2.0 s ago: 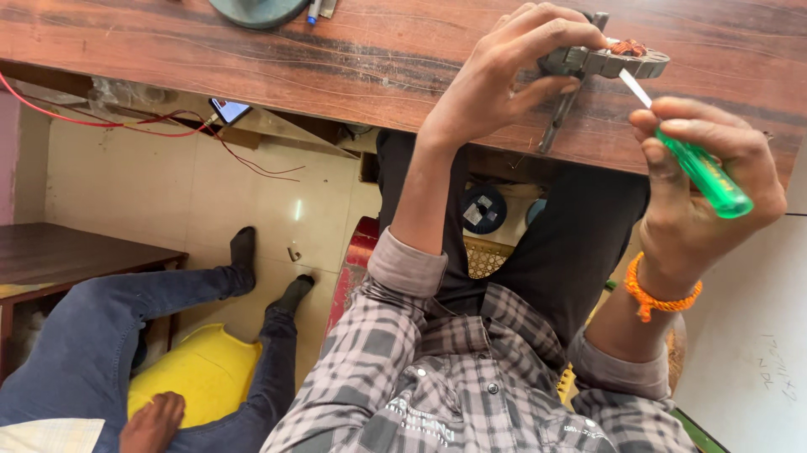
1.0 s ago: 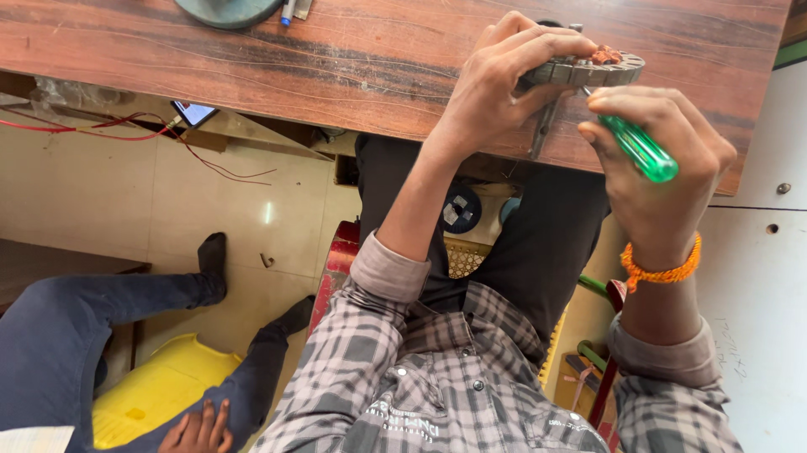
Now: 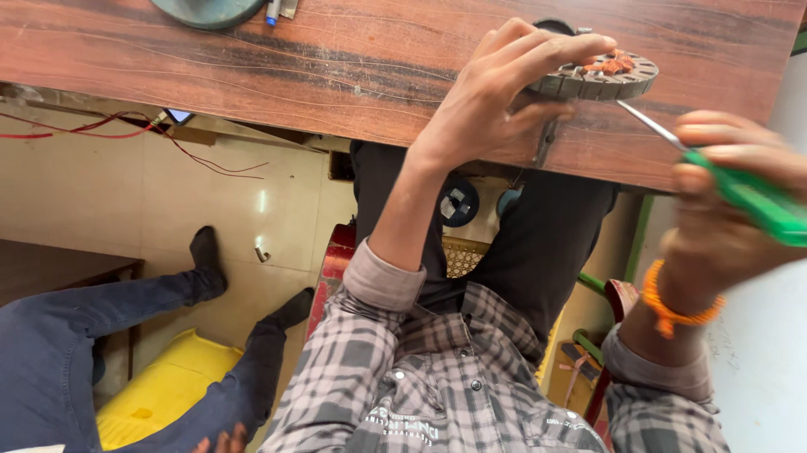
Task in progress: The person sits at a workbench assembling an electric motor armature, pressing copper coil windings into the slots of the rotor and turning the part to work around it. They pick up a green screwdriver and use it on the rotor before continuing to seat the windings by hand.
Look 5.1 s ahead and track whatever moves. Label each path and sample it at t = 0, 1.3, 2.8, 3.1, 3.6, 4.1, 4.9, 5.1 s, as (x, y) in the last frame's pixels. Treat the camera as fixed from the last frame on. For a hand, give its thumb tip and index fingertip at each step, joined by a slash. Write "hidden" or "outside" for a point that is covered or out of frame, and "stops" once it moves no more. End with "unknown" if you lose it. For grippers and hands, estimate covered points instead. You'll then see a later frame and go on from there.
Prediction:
green-handled screwdriver: (729, 180) (671, 117) (661, 89) (726, 110) outside outside stops
slotted motor armature with shaft and copper windings: (591, 76) (584, 71) (579, 74) (582, 69) (576, 49) stops
left hand: (568, 110)/(596, 45) (549, 118)/(596, 63) (547, 111)/(588, 61) (557, 109)/(595, 50) outside outside outside/(500, 9) (490, 4)/(501, 8)
right hand: (670, 160)/(706, 149) (609, 119)/(650, 91) (604, 92)/(637, 66) (670, 95)/(685, 85) outside unknown

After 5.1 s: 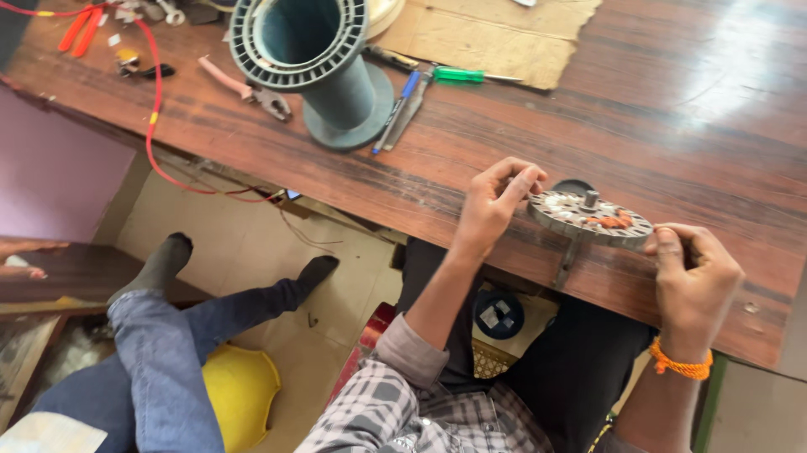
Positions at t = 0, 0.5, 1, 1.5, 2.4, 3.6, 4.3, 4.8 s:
left hand: (533, 172)/(543, 175) (545, 234)/(568, 200) (543, 222)/(552, 196) (543, 216)/(545, 194) (543, 216)/(555, 190) (532, 219)/(546, 192) (535, 220)/(550, 192) (540, 216)/(553, 190)
right hand: (666, 231)/(657, 238) (662, 233)/(659, 231) (663, 246)/(657, 248) (672, 246)/(662, 246) (609, 252)/(604, 256) (568, 244)/(576, 234) (596, 261)/(600, 259) (591, 265)/(595, 240)

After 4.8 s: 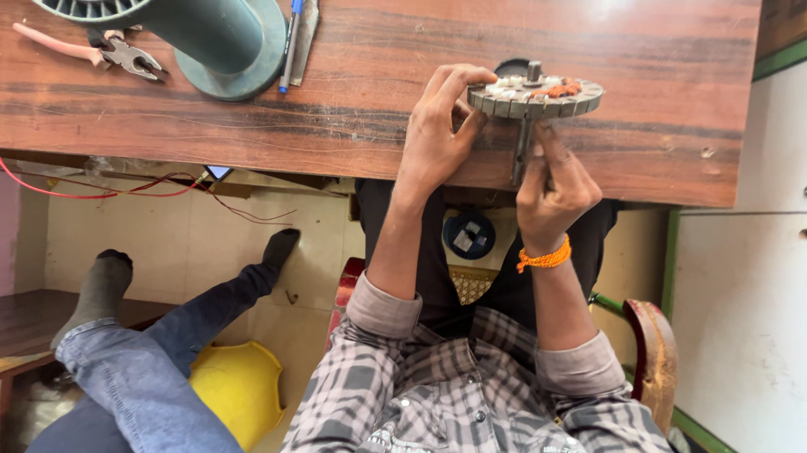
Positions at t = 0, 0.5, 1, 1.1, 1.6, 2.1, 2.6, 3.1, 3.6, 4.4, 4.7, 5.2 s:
slotted motor armature with shaft and copper windings: (535, 96) (547, 89) (549, 83) (545, 85) (536, 91) (547, 91) (547, 95) (549, 93) (541, 93) (555, 97) stops
left hand: (486, 111)/(492, 75) (494, 102)/(497, 66) (505, 94)/(501, 53) (504, 95)/(497, 47) (490, 134)/(533, 113) (527, 140)/(520, 127) (545, 139)/(534, 134) (546, 120)/(538, 113) (547, 126)/(534, 124) (557, 122)/(562, 81) (550, 119)/(563, 73) (543, 119)/(566, 85)
right hand: (548, 149)/(548, 118) (554, 147)/(550, 110) (551, 141)/(550, 112) (549, 142)/(548, 110) (534, 144)/(532, 121) (565, 160)/(566, 148) (550, 77)/(558, 72) (558, 49)/(561, 41) (560, 49)/(566, 44) (617, 58)/(628, 52) (583, 113)/(594, 108) (556, 162)/(552, 157)

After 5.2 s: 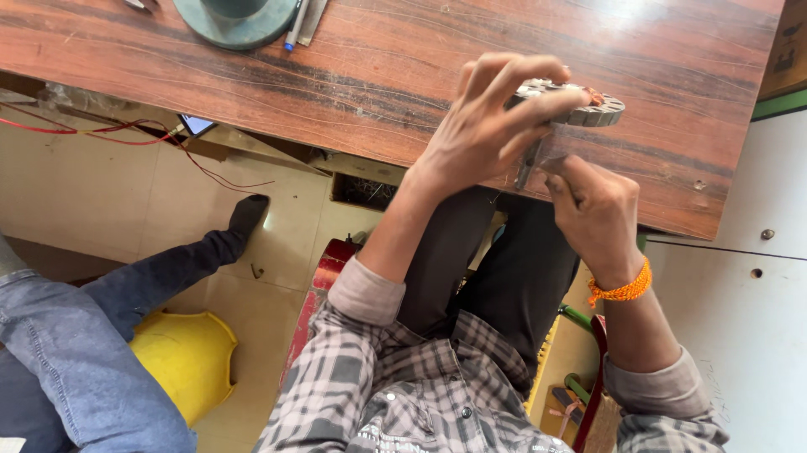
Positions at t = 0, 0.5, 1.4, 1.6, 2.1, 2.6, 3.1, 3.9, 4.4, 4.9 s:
left hand: (549, 128)/(580, 98) (544, 158)/(560, 144) (553, 125)/(536, 133) (558, 120)/(545, 124) (562, 123)/(581, 75) (547, 127)/(570, 84) (538, 133)/(565, 83) (533, 124)/(555, 95) (537, 116)/(556, 78) (532, 111)/(549, 74)
right hand: (553, 173)/(550, 167) (561, 185)/(554, 179) (583, 69)/(583, 60) (588, 61)/(591, 54) (603, 50)/(611, 49) (616, 94)/(620, 94) (588, 140)/(589, 134) (543, 157)/(541, 153) (548, 143)/(545, 146) (532, 144)/(532, 142)

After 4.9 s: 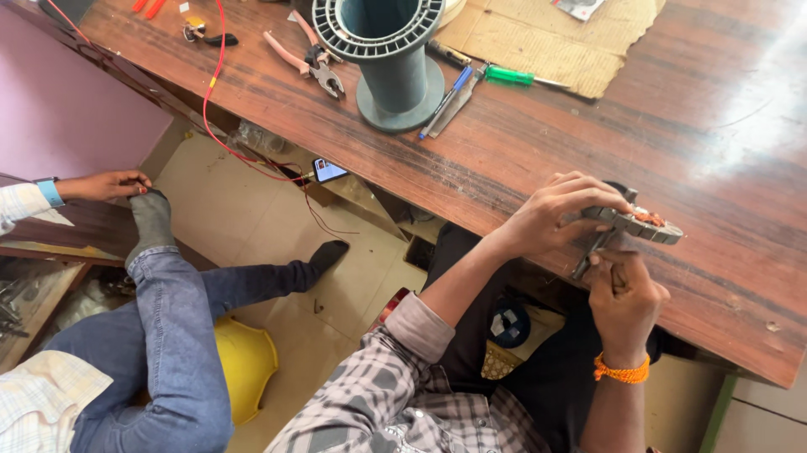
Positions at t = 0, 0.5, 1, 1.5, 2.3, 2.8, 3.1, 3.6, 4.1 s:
slotted motor armature with shaft and copper windings: (632, 220) (630, 219) (626, 220) (626, 222) (622, 213) stops
left hand: (606, 229)/(625, 203) (604, 228)/(624, 201) (609, 214)/(625, 185) (610, 218)/(626, 190) (598, 199)/(609, 178) (591, 192)/(583, 169) (564, 185)/(577, 163) (556, 179)/(567, 171) (505, 207)/(502, 139)

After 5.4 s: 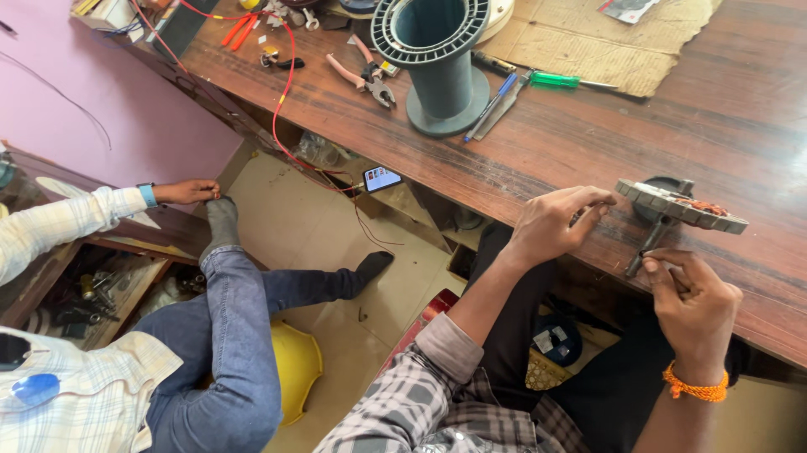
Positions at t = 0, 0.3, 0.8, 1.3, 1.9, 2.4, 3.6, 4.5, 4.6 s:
slotted motor armature with shaft and copper windings: (681, 206) (681, 206) (681, 206) (681, 206) (681, 206) (681, 206) (695, 221) (708, 217) (706, 218)
left hand: (609, 208)/(614, 196) (613, 236)/(629, 216) (648, 255)/(682, 248) (685, 266)/(690, 256) (672, 238)/(682, 239) (680, 231)/(682, 230) (679, 239)/(706, 211) (709, 230)/(741, 197) (703, 229)/(735, 195)
right hand: (650, 259)/(654, 256) (655, 263)/(659, 268) (662, 271)/(660, 267) (720, 265)/(724, 262) (718, 198)/(712, 194) unknown

